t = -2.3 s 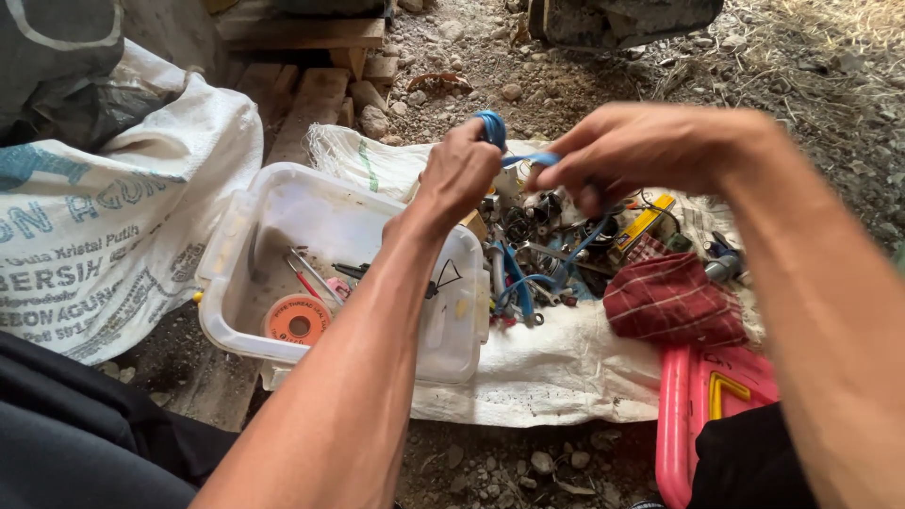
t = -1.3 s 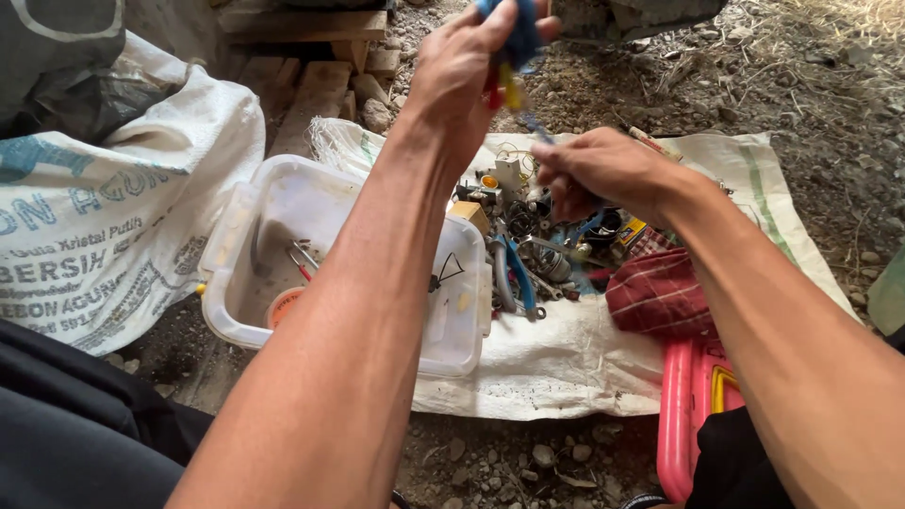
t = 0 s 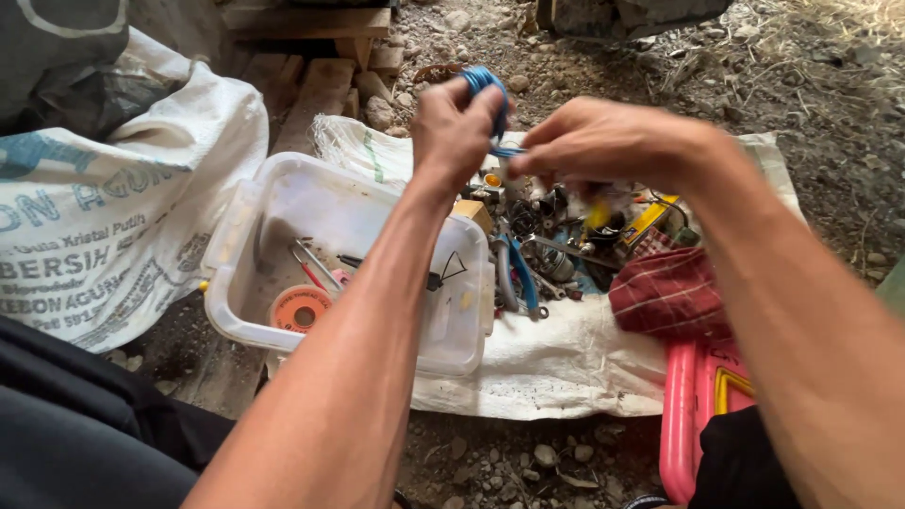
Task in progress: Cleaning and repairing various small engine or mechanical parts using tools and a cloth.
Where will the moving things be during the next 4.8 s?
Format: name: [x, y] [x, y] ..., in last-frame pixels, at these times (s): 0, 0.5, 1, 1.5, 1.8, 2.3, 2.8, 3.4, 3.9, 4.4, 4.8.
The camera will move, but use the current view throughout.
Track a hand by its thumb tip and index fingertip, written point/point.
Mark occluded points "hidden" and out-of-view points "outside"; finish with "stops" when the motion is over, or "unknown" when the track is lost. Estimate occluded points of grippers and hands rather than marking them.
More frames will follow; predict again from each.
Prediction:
blue coiled cable: [485, 96] [561, 135] [497, 128] [444, 188] [418, 245] [398, 319] [401, 320] [398, 330] [388, 318] stops
tan electrical switch box: [472, 215] [472, 215] [472, 215] [472, 215] [472, 215] [472, 215] [472, 215] [472, 215] [472, 215] [472, 215] [487, 192]
left hand: [494, 95]/[503, 104] [552, 95]/[574, 124] [473, 92]/[500, 106] [440, 159]/[441, 174] [436, 225]/[423, 242] [411, 307]/[391, 312] [389, 322]/[364, 307] [393, 313]/[375, 309] [471, 205]/[458, 217] [433, 134]/[441, 121] [452, 130]/[457, 126]
right hand: [505, 164]/[522, 183] [588, 74]/[592, 94] [515, 117]/[499, 123] [459, 199]/[448, 178] [437, 247]/[435, 230] [417, 310]/[412, 298] [423, 324]/[430, 317] [424, 323]/[427, 322] [533, 200]/[530, 212] [504, 231]/[494, 219] [504, 233]/[484, 212]

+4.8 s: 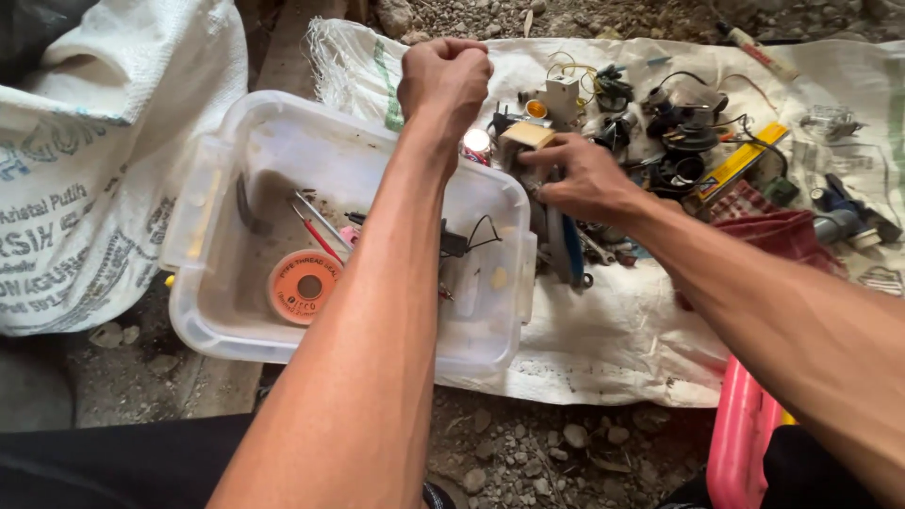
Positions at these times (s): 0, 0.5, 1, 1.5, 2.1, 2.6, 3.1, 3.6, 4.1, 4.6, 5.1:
tan electrical switch box: [526, 143] [610, 123] [629, 179] [611, 180] [610, 162] [626, 146] [576, 115] [627, 108] [599, 128] [589, 109] [604, 150]
red plaid cloth: [771, 240] [771, 240] [771, 240] [739, 283] [767, 201] [745, 150] [695, 189] [701, 211] [713, 187] [705, 218] [698, 197]
left hand: [483, 61]/[490, 54] [594, 132]/[569, 143] [594, 129]/[610, 166] [638, 204]/[589, 132] [614, 152]/[580, 101] [629, 127]/[596, 81] [559, 109]/[511, 56] [636, 151]/[595, 43] [650, 162]/[556, 96] [625, 156]/[574, 68] [609, 128]/[583, 100]
right hand: [544, 196]/[520, 165] [629, 150]/[628, 142] [659, 194]/[682, 167] [741, 237]/[792, 220] [809, 147]/[824, 179] [711, 110]/[705, 80] [676, 164]/[654, 92] [690, 188]/[657, 108] [682, 183]/[656, 113] [682, 198]/[637, 106] [684, 184]/[656, 109]

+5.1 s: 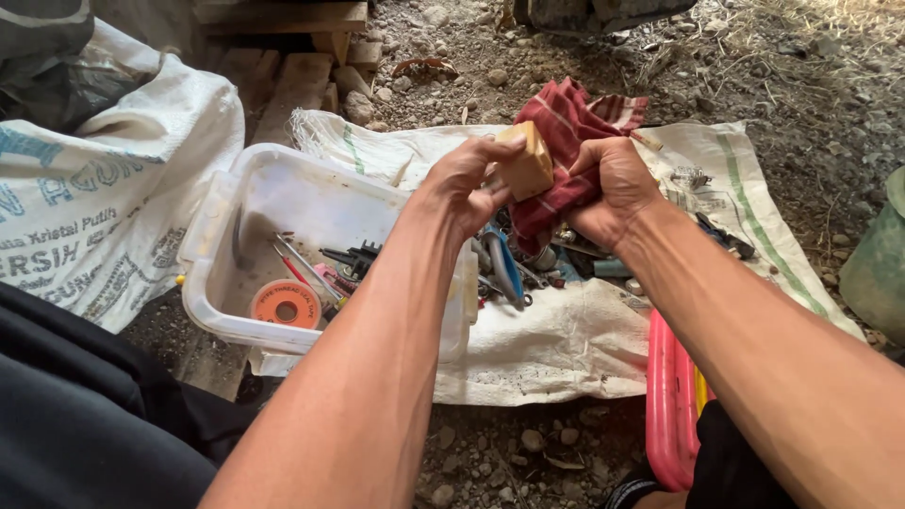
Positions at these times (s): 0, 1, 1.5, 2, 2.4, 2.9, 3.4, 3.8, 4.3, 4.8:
tan electrical switch box: [523, 160] [499, 176] [467, 160] [518, 163] [510, 172] [503, 182] [497, 199] [525, 179] [495, 158] [478, 141]
red plaid cloth: [566, 148] [519, 131] [552, 185] [537, 220] [551, 198] [631, 219] [633, 261] [560, 159] [536, 157] [557, 194]
left hand: [523, 141]/[508, 132] [511, 150]/[503, 163] [441, 165]/[473, 145] [523, 148]/[496, 157] [519, 163]/[505, 185] [503, 166]/[501, 184] [499, 185]/[495, 193] [537, 166]/[534, 170] [466, 122]/[479, 157] [453, 117]/[458, 136]
right hand: [569, 164]/[548, 125] [517, 173]/[508, 173] [554, 173]/[541, 161] [545, 197]/[517, 161] [560, 194]/[537, 155] [635, 202]/[635, 181] [610, 212]/[605, 197] [581, 166]/[566, 150] [563, 177]/[556, 158] [592, 190]/[572, 172]

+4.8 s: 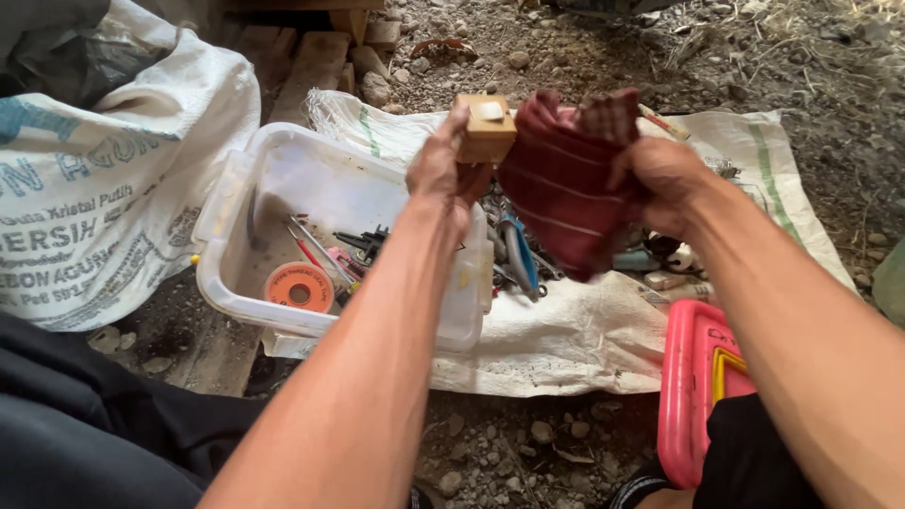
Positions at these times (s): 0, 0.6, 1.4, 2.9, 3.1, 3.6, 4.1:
tan electrical switch box: [485, 127] [413, 176] [324, 262] [297, 242] [298, 241] [307, 250] hidden
red plaid cloth: [568, 181] [582, 267] stops
left hand: [458, 103]/[464, 122] [400, 139]/[403, 170] [278, 103]/[274, 91] [253, 147]/[266, 124] [252, 148]/[266, 123] [253, 139]/[271, 130] [381, 76]/[387, 67]
right hand: [605, 178]/[583, 158] [443, 169]/[438, 172] [334, 250]/[345, 247] [282, 246]/[299, 217] [286, 249]/[302, 207] [303, 263]/[317, 225] [472, 153]/[468, 152]

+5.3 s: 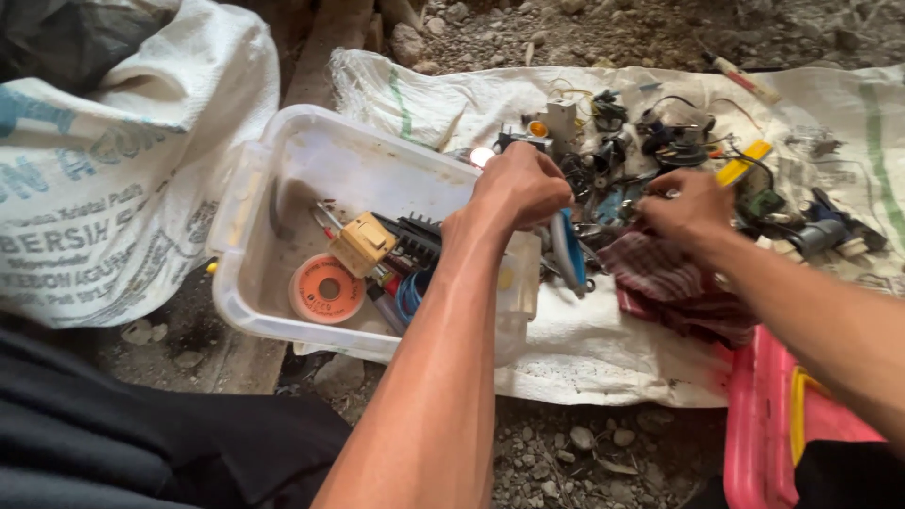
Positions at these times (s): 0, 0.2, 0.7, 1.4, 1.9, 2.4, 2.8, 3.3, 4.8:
red plaid cloth: [674, 283] [674, 283] [674, 283] [674, 283] [675, 284] [711, 137] [697, 106] [660, 153] [610, 135]
black cylindrical lamp socket: hidden hidden hidden [636, 142] [580, 157] [625, 98] [635, 78] [560, 109] [583, 142]
left hand: [557, 196]/[562, 191] [557, 191]/[566, 184] [561, 184]/[570, 171] [644, 151]/[605, 120] [553, 125]/[582, 137] [605, 65]/[621, 79] [600, 47]/[617, 66] [587, 123]/[523, 92] [617, 165]/[588, 165]
right hand: [643, 204]/[654, 188] [662, 192]/[705, 169] [646, 197]/[713, 197] [646, 120]/[621, 182] [665, 278]/[668, 248] [722, 96]/[670, 51] [703, 128]/[619, 72] [667, 151]/[589, 90] [632, 152]/[591, 135]

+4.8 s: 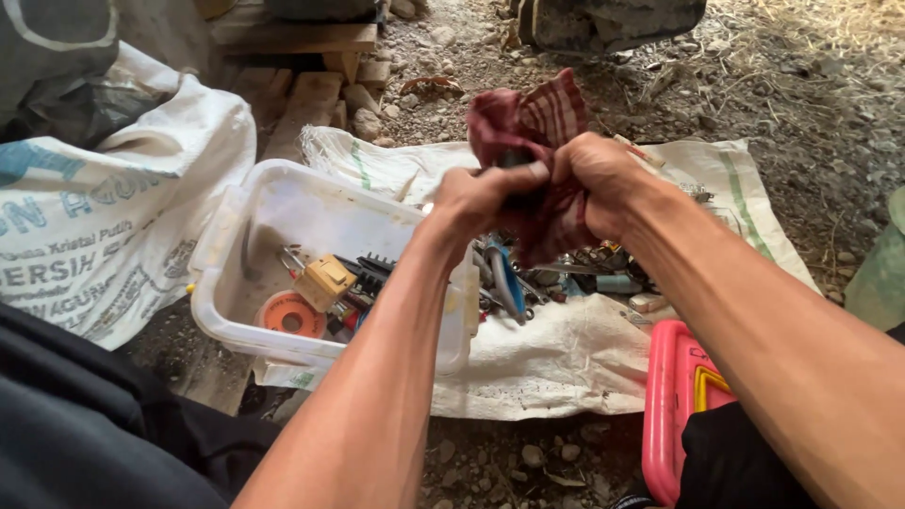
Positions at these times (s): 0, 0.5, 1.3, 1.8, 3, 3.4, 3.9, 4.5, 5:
red plaid cloth: [530, 158] [535, 147] [546, 145] [538, 138] [548, 155] [538, 157] [544, 164] [543, 192] [544, 187]
black cylindrical lamp socket: [515, 170] [534, 141] [513, 138] [475, 133] [497, 139] [505, 147] [520, 116] [529, 127] [516, 126]
left hand: [539, 182]/[521, 190] [550, 138]/[518, 143] [523, 163]/[496, 175] [497, 151]/[461, 141] [498, 128]/[481, 121] [519, 183]/[501, 129] [529, 121]/[524, 92] [548, 152]/[509, 113] [546, 147]/[498, 110]
right hand: [549, 173]/[519, 164] [568, 144]/[551, 122] [538, 160]/[537, 151] [552, 160]/[537, 138] [564, 166]/[532, 140] [532, 183]/[514, 156] [564, 96]/[532, 101] [546, 141]/[523, 137] [550, 124]/[527, 131]

